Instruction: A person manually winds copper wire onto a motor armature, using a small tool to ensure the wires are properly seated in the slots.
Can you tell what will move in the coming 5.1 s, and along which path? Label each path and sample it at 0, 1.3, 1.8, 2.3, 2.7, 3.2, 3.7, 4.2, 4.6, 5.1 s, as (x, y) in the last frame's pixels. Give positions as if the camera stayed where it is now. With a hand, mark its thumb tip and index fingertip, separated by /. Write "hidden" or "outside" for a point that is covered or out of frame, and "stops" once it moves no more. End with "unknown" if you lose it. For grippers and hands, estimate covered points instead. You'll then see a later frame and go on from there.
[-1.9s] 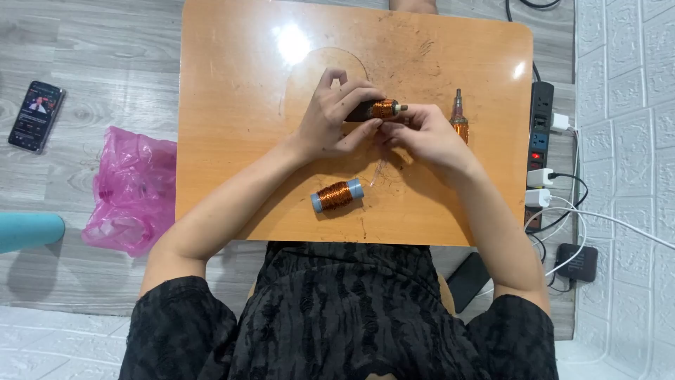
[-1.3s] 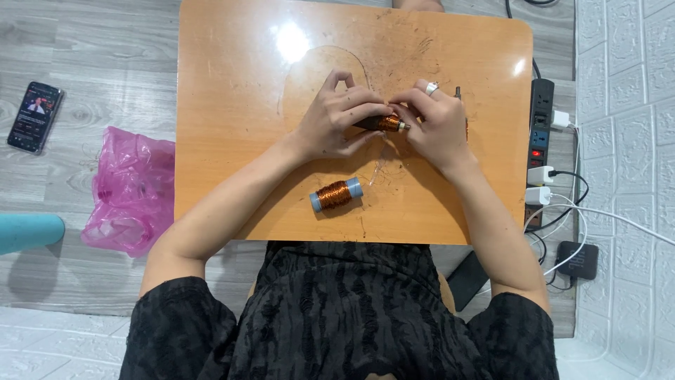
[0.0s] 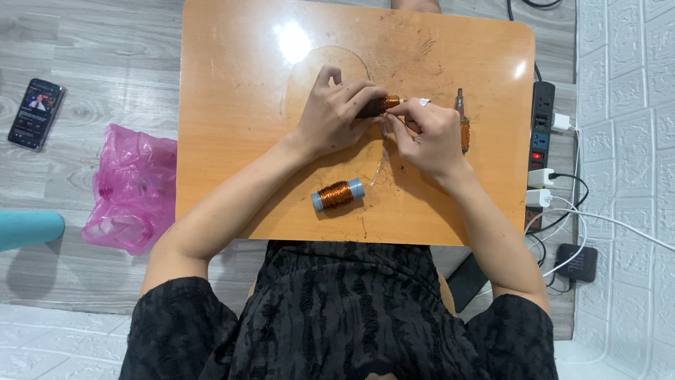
brown motor armature with partial copper winding: (374, 106) (382, 121) (377, 107) (373, 94) (377, 119) (373, 115) (374, 109) (377, 117) (378, 113) (361, 85)
left hand: (380, 112)/(384, 90) (385, 124)/(387, 112) (378, 113)/(383, 93) (386, 107)/(377, 81) (384, 126)/(385, 108) (387, 120)/(386, 94) (384, 124)/(381, 97) (386, 129)/(391, 97) (382, 110)/(391, 93) (382, 98)/(369, 60)
right hand: (391, 117)/(393, 115) (400, 99)/(398, 99) (390, 107)/(392, 110) (389, 117)/(381, 115) (396, 108)/(394, 106) (392, 114)/(392, 112) (397, 120)/(383, 111) (395, 100)/(397, 100) (395, 104)/(397, 103) (379, 123)/(377, 122)

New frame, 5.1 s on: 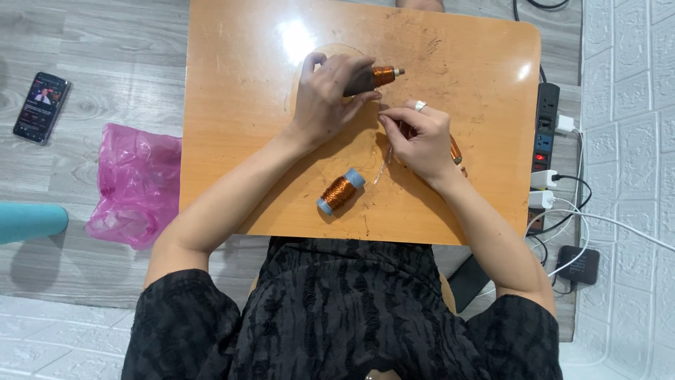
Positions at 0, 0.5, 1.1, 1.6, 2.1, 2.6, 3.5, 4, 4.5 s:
brown motor armature with partial copper winding: (365, 80) (365, 80) (367, 95) (370, 92) (371, 94) (369, 96) (365, 99) (374, 113) (371, 125)
left hand: (387, 93)/(374, 55) (379, 84)/(377, 60) (374, 95)/(385, 72) (370, 82)/(384, 68) (367, 75)/(382, 70) (361, 67)/(382, 65) (372, 80)/(379, 73) (392, 122)/(395, 100) (387, 146)/(391, 131)
right hand: (383, 119)/(381, 118) (385, 117)/(380, 113) (389, 113)/(379, 113) (396, 108)/(393, 106) (394, 106)/(387, 103) (392, 103)/(388, 108) (400, 103)/(395, 104) (404, 107)/(386, 101) (398, 91)/(396, 90)

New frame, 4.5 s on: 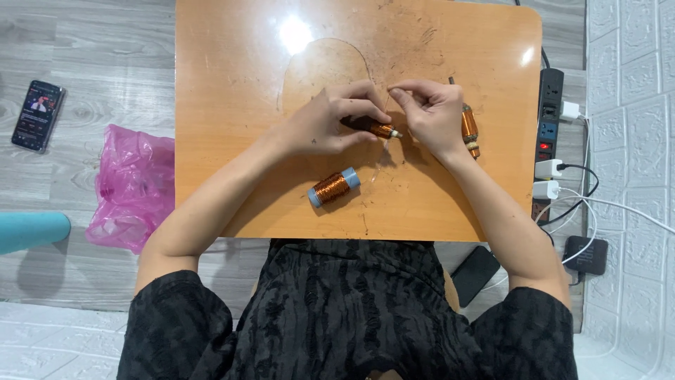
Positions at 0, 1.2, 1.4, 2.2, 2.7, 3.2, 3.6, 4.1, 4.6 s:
brown motor armature with partial copper winding: (366, 125) (351, 110) (349, 105) (354, 108) (354, 104) (358, 92) (356, 92) (347, 71) (347, 71)
left hand: (382, 144)/(386, 129) (348, 130)/(364, 102) (353, 134)/(359, 95) (349, 109)/(367, 100) (344, 111)/(366, 88) (343, 98)/(366, 95) (344, 98)/(363, 76) (320, 87)/(344, 54) (181, 197)/(180, 149)
right hand: (393, 90)/(390, 89) (396, 99)/(394, 75) (383, 116)/(377, 118) (360, 132)/(361, 123) (382, 120)/(377, 115) (384, 121)/(376, 111) (383, 120)/(375, 111) (396, 113)/(389, 104) (366, 221)/(358, 202)

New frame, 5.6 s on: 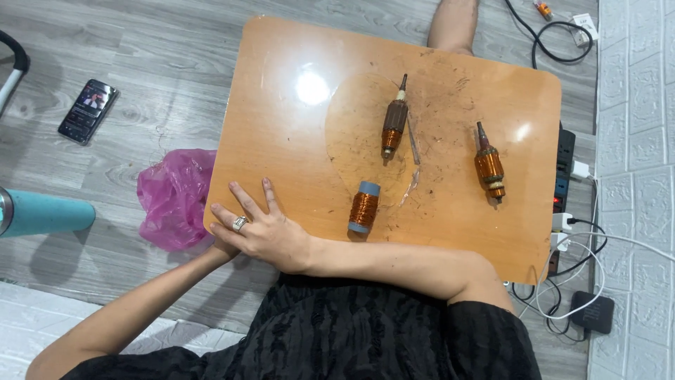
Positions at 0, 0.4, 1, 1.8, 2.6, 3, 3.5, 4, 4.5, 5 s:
pink plastic bag: (177, 198) (177, 198) (151, 178) stops
left hand: (258, 207)/(249, 189) (225, 215)/(247, 198) (232, 269)/(243, 221) (234, 208)/(250, 186) (260, 212)/(246, 202) (254, 231)/(241, 225) (246, 231)/(230, 196) (277, 263)/(290, 242) (293, 240)/(288, 233) (292, 242)/(301, 231)
right hand: (235, 226)/(215, 220) (241, 233)/(221, 227) (245, 243)/(220, 236) (242, 236)/(215, 232) (246, 227)/(222, 219) (268, 262)/(253, 260) unknown

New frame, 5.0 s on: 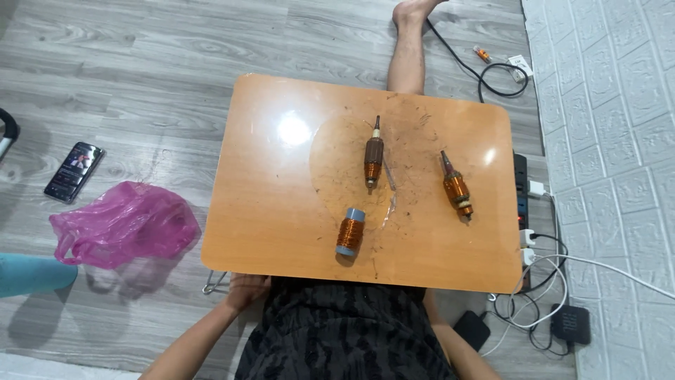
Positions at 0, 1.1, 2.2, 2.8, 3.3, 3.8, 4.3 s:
brown motor armature with partial copper winding: (373, 154) (373, 154) (373, 154) (373, 154) (373, 154) (357, 168) (357, 167)
left hand: (266, 272)/(273, 260) (266, 287)/(268, 282) (283, 135)/(274, 108) (283, 134)/(270, 104) (283, 139)/(267, 109) (342, 190)/(357, 172) (352, 189)/(354, 171)
right hand: (436, 305)/(436, 303) (420, 289)/(416, 273) (478, 206)/(486, 188) (478, 204)/(482, 186) (474, 212)/(480, 198) (366, 192)/(364, 181) (369, 184)/(367, 182)

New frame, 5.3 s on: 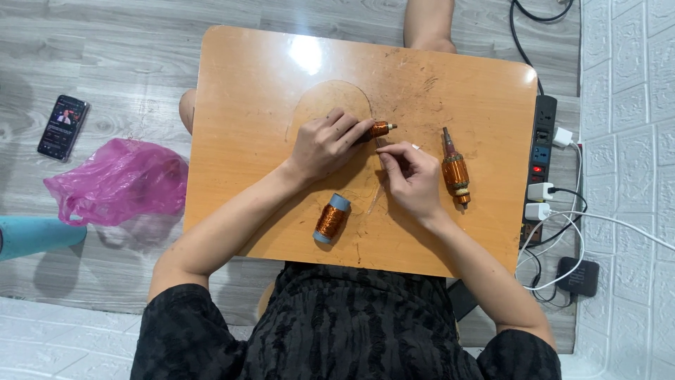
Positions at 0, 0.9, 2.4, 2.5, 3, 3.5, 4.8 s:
left hand: (365, 132)/(368, 122) (374, 138)/(371, 113) (363, 131)/(371, 127) (365, 132)/(371, 129) (365, 135)/(373, 128) (371, 142)/(363, 118) (372, 155)/(378, 131)

